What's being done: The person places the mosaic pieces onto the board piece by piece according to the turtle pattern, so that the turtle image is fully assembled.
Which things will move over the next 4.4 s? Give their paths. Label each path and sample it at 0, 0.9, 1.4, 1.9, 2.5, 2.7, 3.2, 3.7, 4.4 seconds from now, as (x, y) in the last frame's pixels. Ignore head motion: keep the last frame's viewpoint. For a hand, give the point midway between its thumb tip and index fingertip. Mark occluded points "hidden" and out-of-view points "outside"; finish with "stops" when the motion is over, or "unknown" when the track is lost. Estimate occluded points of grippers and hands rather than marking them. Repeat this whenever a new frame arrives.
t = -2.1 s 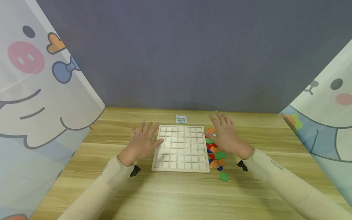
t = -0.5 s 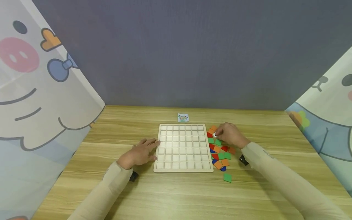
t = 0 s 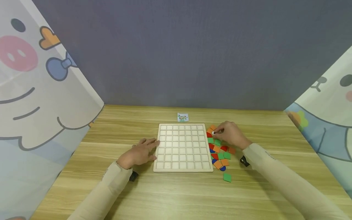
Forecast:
white eye tile with black dot: (213, 133) (168, 133) (162, 133) stops
right hand: (214, 137) (165, 133) (159, 136) (160, 134) (187, 129) (203, 133) (223, 140) (227, 141) (228, 141)

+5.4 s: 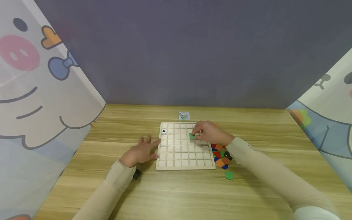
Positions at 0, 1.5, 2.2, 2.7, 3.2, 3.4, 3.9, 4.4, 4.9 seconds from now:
green square tile: (192, 136) (162, 137) stops
right hand: (193, 139) (163, 141) (201, 129) (221, 142) (223, 144) (222, 143) (215, 138) (216, 137) (213, 135)

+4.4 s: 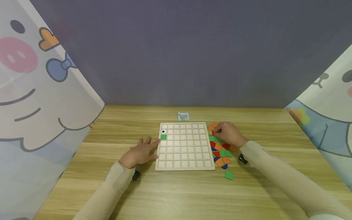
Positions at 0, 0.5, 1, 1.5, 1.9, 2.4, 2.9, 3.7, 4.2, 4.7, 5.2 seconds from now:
red quarter-circle tile: (213, 133) (212, 131) (184, 131) (169, 132) stops
green square tile: (219, 141) (219, 141) (219, 141) (219, 141) (219, 141) (219, 141) (219, 141) (219, 140) (218, 137) (199, 132) (171, 137)
right hand: (215, 137) (212, 135) (183, 135) (169, 135) (171, 133) (205, 127) (223, 144) (222, 143) (220, 139) (201, 136) (172, 140)

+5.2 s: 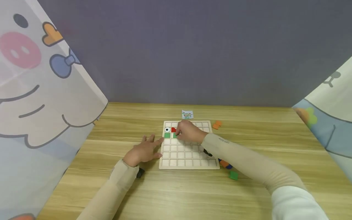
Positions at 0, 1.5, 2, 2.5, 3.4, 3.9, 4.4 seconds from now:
green square tile: (217, 139) (217, 139) (220, 136) (195, 140) (174, 141) stops
right hand: (175, 139) (223, 143) (224, 141) (197, 143) (174, 146) (183, 142) (220, 141)

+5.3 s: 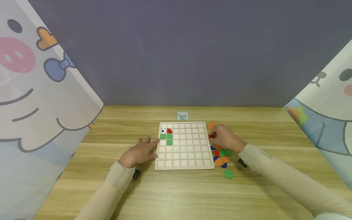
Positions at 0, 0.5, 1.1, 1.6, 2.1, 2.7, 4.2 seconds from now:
red quarter-circle tile: (212, 136) (179, 144) (168, 150) stops
green square tile: (228, 153) (228, 153) (228, 153) (228, 153) (228, 153) (228, 153) (221, 142)
right hand: (210, 140) (178, 150) (167, 153) (167, 152) (198, 131) (214, 131) (225, 146)

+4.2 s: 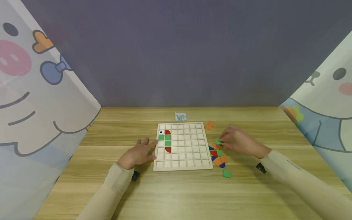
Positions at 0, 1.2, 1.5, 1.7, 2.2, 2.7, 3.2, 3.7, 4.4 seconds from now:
green square tile: (219, 142) (173, 133) (173, 136) (173, 136) (180, 132) (181, 135) (180, 136) (187, 131) (188, 131)
right hand: (223, 146) (174, 136) (174, 140) (174, 140) (181, 135) (182, 139) (181, 140) (188, 134) (215, 158)

